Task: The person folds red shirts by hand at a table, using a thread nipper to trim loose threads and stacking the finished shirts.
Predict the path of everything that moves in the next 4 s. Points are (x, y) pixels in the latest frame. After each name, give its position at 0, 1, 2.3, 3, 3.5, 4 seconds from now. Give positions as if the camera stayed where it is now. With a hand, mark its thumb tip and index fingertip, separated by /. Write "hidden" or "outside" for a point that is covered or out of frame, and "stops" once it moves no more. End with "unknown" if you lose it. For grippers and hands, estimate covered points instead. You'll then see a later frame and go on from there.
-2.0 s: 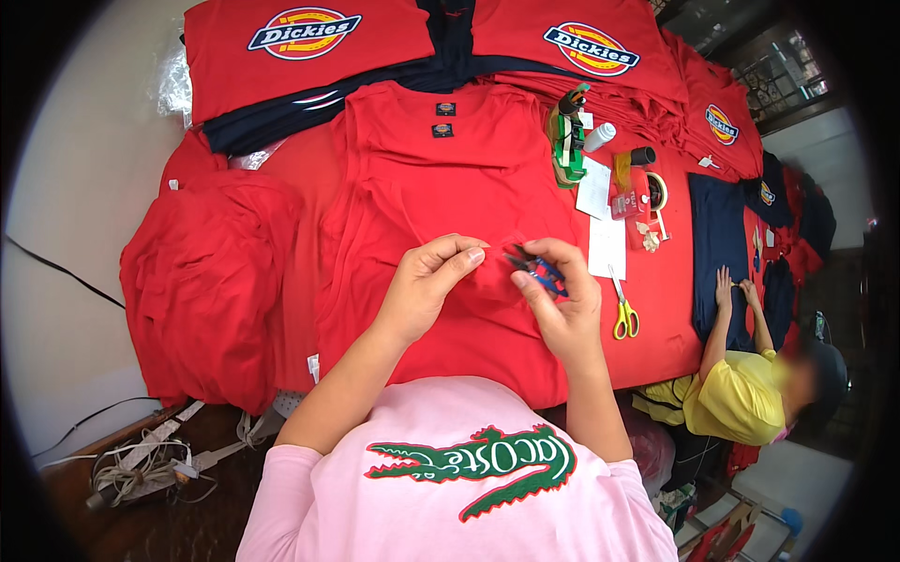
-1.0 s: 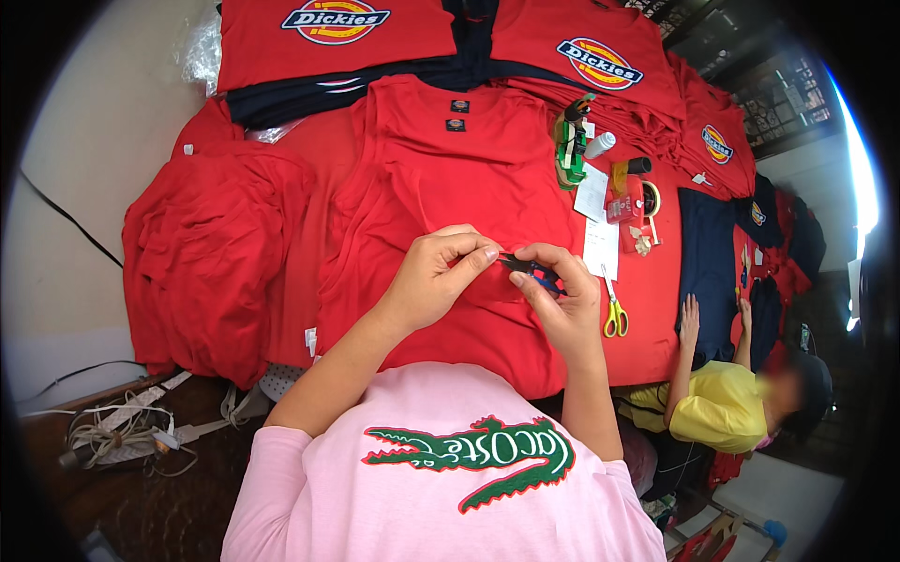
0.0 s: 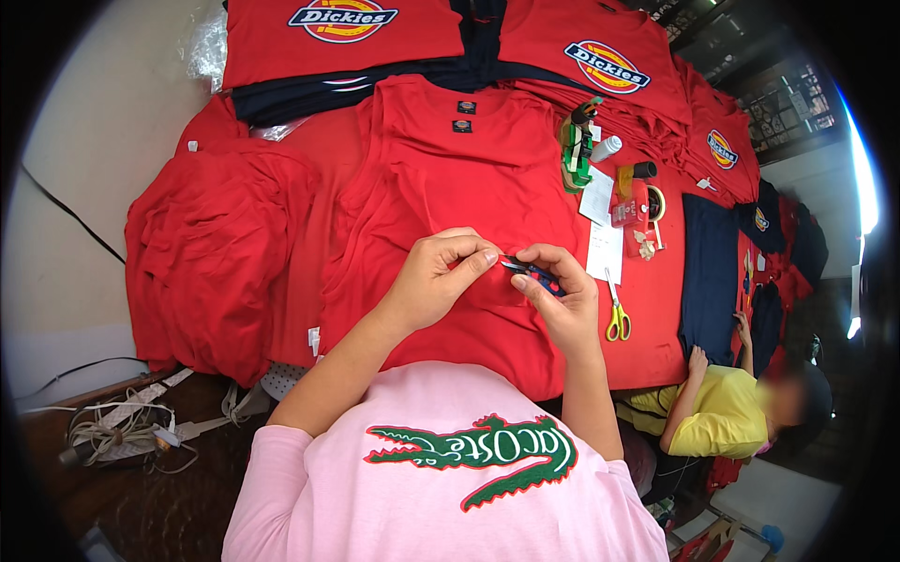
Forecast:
blue thread nipper: (536, 274) (579, 300) (582, 320) stops
red sleeveless Dickies shirt: hidden (447, 294) (470, 223) (482, 229) (502, 233) (548, 275)
right hand: (515, 283)/(522, 259) (574, 301)/(584, 297) (521, 296)/(523, 280) (477, 339)/(477, 332) (559, 328)/(556, 323) (515, 366)/(564, 293)

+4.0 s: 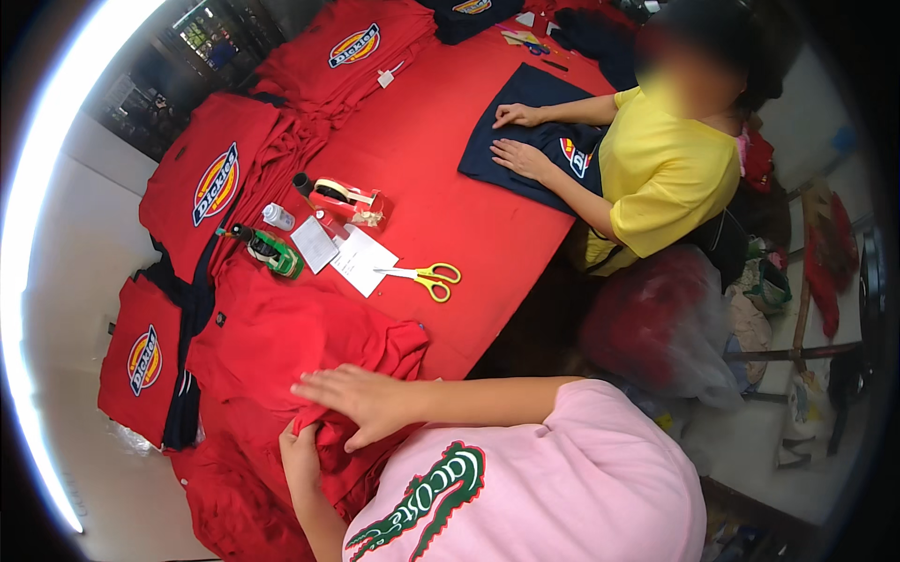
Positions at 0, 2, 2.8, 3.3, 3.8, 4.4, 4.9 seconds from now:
red sleeveless Dickies shirt: (309, 368) (259, 472) (165, 431) (214, 432) (140, 415) (469, 425) (454, 453)
left hand: (314, 421)/(319, 411) (304, 452)/(295, 429) (211, 534)/(208, 528) (252, 511)/(233, 506) (217, 524)/(192, 520) (357, 461)/(337, 482) (322, 466)/(294, 459)
right hand: (353, 442)/(298, 387) (207, 431)/(195, 463) (207, 289)/(206, 279) (280, 290)/(263, 278) (349, 224)/(325, 192) (660, 339)/(650, 324) (688, 286)/(674, 270)

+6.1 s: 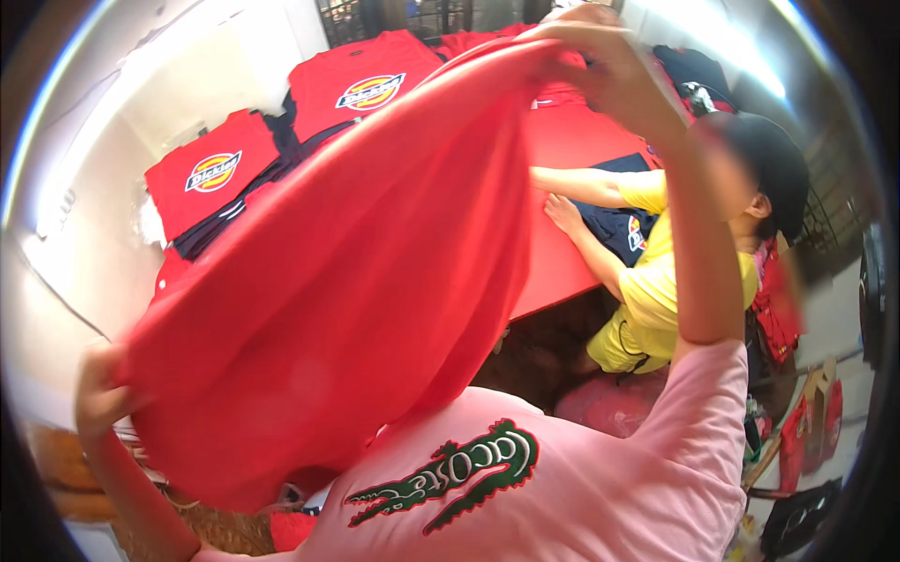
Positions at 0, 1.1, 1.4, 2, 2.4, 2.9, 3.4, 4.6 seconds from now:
red sleeveless Dickies shirt: (352, 288) (323, 256) (323, 249) (325, 257) (304, 254) (326, 295) (322, 300) (336, 290)
left hand: (156, 373)/(150, 368) (277, 344)/(269, 340) (282, 326)/(269, 320) (293, 333)/(286, 322) (260, 335)/(265, 331) (274, 400)/(269, 402) (245, 413)/(239, 410) (277, 323)/(257, 312)
right hand: (552, 78)/(537, 54) (439, 305)/(440, 294) (422, 266)/(426, 264) (409, 276)/(405, 271) (403, 261)/(393, 256) (449, 339)/(447, 329) (478, 321)/(470, 309) (392, 271)/(399, 241)

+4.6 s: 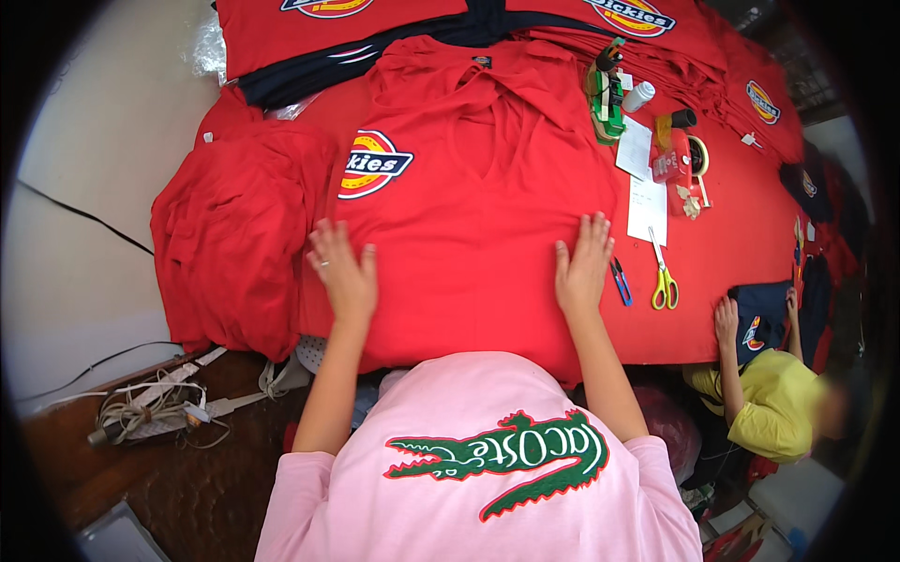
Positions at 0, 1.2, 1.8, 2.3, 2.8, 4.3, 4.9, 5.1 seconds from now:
blue thread nipper: (620, 281) (618, 296) (536, 249) (540, 291) (552, 304) (636, 251) (625, 297) (625, 297)
red sleeveless Dickies shirt: (471, 232) (480, 225) (473, 264) (468, 279) (480, 280) (476, 267) (470, 256) (488, 258)
left hand: (375, 249)/(347, 225) (479, 196)/(470, 176) (476, 259)/(472, 242) (475, 284)/(480, 279) (504, 302)/(501, 292) (374, 321)/(336, 296) (354, 331)/(348, 331) (388, 341)/(369, 330)
right hand: (555, 245)/(580, 215) (618, 310)/(628, 295) (507, 260)/(512, 238) (511, 298)/(526, 276) (532, 313)/(541, 295) (619, 251)/(626, 250) (415, 311)/(375, 276) (377, 329)/(356, 312)

